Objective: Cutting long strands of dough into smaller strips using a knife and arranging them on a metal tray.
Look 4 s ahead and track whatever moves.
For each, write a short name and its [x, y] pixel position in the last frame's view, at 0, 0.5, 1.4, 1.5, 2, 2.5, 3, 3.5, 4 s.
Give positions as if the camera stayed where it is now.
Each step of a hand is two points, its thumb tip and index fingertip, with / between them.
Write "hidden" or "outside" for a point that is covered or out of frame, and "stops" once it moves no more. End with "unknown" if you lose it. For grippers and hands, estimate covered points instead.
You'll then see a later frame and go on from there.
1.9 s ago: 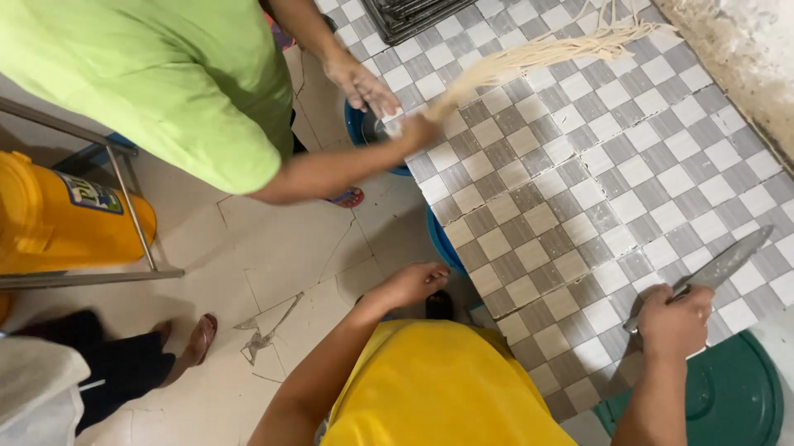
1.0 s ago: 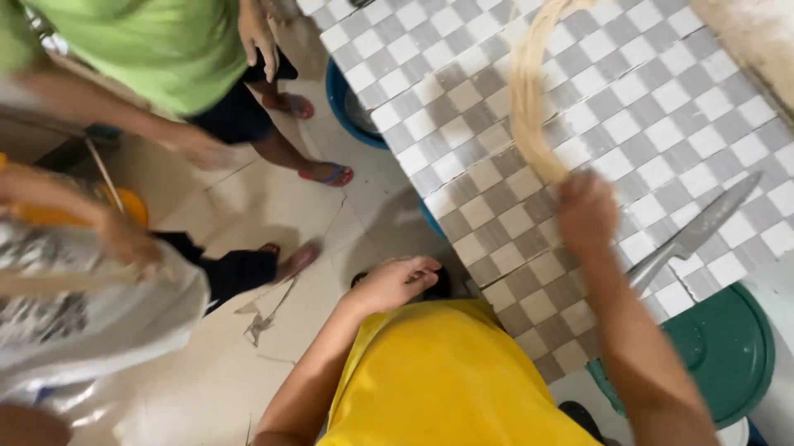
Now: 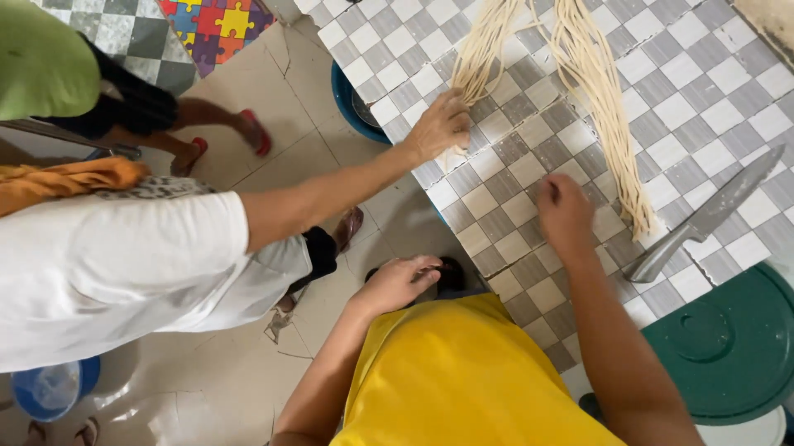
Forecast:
steel kitchen knife: [705, 219] [705, 219] [705, 219] [705, 219] [705, 207] [699, 255] [591, 188] [649, 183] [559, 171]
bundle of dough strands: [603, 99] [603, 99] [583, 65] [576, 66] [508, 109] [518, 135] [511, 131] [508, 129] [512, 102]
left hand: [439, 273]/[439, 264] [431, 239]/[431, 233] [583, 108]/[622, 56] [575, 96]/[603, 48] [513, 170]/[529, 125] [673, 215]/[671, 162] [587, 197]/[612, 157] [590, 215]/[625, 168] [546, 174]/[564, 145]
right hand: [542, 184]/[543, 184] [451, 103]/[462, 96] [600, 174]/[619, 161] [592, 176]/[605, 172] [659, 211]/[722, 214] [673, 277]/[683, 275] [591, 231]/[595, 228] [638, 191]/[642, 203] [549, 197]/[557, 198]

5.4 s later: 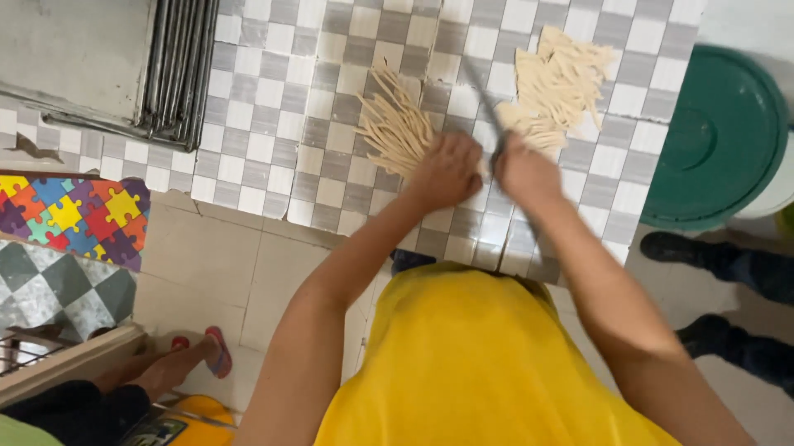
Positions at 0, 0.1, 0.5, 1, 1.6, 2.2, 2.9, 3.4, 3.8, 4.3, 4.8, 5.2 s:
steel kitchen knife: [493, 118] [521, 85] [598, 125] [593, 137] [465, 196] [528, 160] [413, 180] [653, 35] [607, 77] [603, 43] stops
bundle of dough strands: [407, 134] [416, 138] [467, 158] [425, 90] [403, 119] [440, 109] [437, 125] [454, 99] [487, 131] [476, 138] [477, 100] [467, 129]
left hand: [477, 176]/[477, 149] [498, 178]/[497, 167] [469, 200]/[442, 142] [413, 103]/[385, 98] [369, 157]/[354, 147] [433, 166]/[419, 155] [431, 195]/[416, 178] [458, 156]/[391, 96] [497, 120]/[468, 73] [484, 189]/[435, 116] [484, 72]/[472, 35] [441, 127]/[423, 90]
right hand: [497, 160]/[505, 154] [528, 119]/[538, 117] [594, 152]/[592, 167] [580, 172]/[575, 174] [490, 217]/[502, 219] [536, 200]/[546, 202] [454, 200]/[453, 185] [656, 73]/[661, 72] [602, 106]/[615, 110] [489, 90]/[513, 75] [481, 59]/[493, 13] [525, 53]/[522, 44]

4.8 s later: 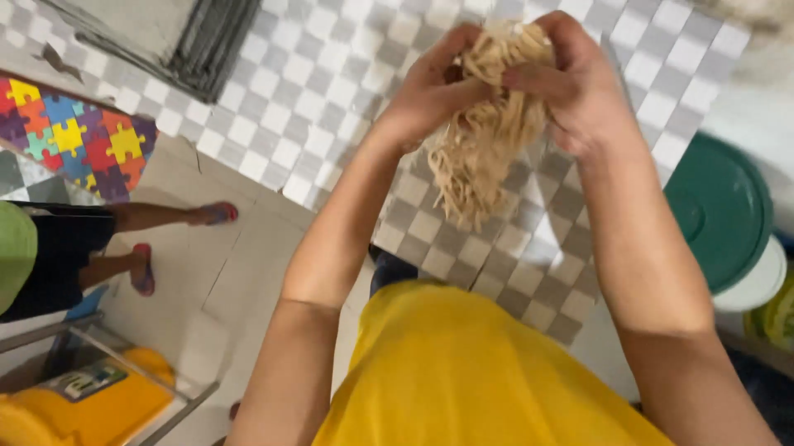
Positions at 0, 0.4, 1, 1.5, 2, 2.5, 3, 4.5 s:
bundle of dough strands: [490, 118] [475, 144] [491, 115] [476, 124] [476, 124] [476, 124] [472, 111] [483, 78]
left hand: [499, 87]/[496, 50] [448, 130]/[441, 92] [482, 83]/[485, 62] [422, 174]/[431, 145] outside [382, 167]/[376, 155] [412, 177]/[408, 175] outside
right hand: [499, 74]/[519, 35] [542, 82]/[541, 73] [504, 69]/[509, 48] [452, 236]/[463, 183] [468, 160]/[478, 142] [458, 167]/[467, 147] [424, 182]/[418, 159] unknown

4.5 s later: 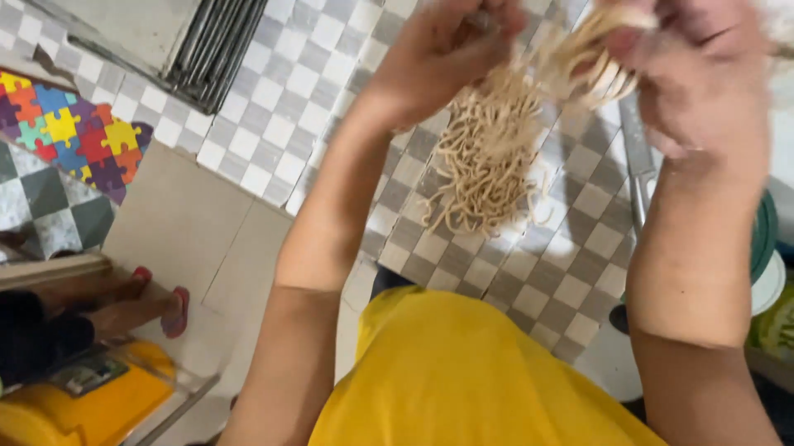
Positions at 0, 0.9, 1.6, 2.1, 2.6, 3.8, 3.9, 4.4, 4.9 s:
bundle of dough strands: [502, 136] [484, 149] [474, 182] [472, 188] [496, 184] [409, 214] [446, 237] [491, 198] [507, 198]
rectangular metal tray: [118, 31] [118, 31] [124, 12] [151, 2] [218, 165] [300, 179] [305, 174] [312, 151] [312, 151]
left hand: [503, 46]/[514, 40] outside [221, 62]/[215, 64] [154, 71]/[161, 82] [256, 303]/[242, 284] [326, 285]/[328, 266] [305, 277]/[307, 262] [373, 221]/[372, 213] [457, 244]/[456, 156]

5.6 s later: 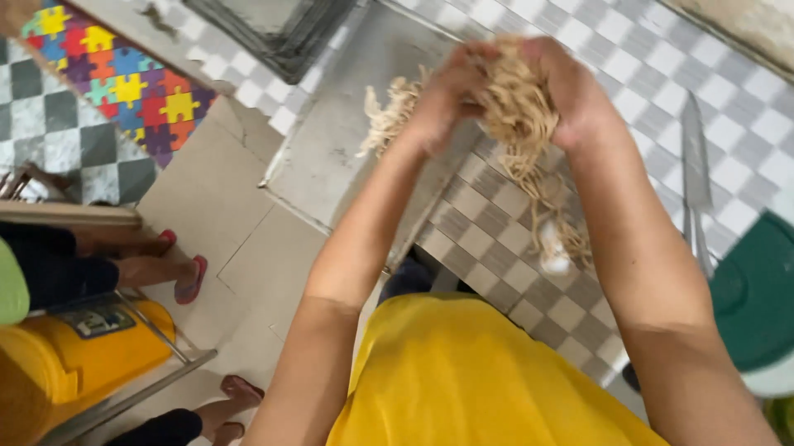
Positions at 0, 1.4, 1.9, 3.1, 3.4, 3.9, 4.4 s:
bundle of dough strands: [519, 105] [406, 79] [406, 79] [393, 82] [390, 89] stops
rectangular metal tray: [366, 142] [366, 142] [366, 142] [366, 142] [366, 142] [400, 123] [411, 121]
left hand: [496, 92]/[497, 62] [417, 175]/[392, 125] [554, 176]/[557, 149] [368, 98]/[370, 80] [321, 121]/[327, 112] [344, 207]/[346, 195] [346, 225]/[350, 213]
right hand: [530, 45]/[504, 65] [514, 183]/[571, 138] [514, 200]/[549, 141] [396, 138]/[401, 118] [426, 167]/[433, 139] [442, 171]/[444, 170] [447, 172]/[450, 153]

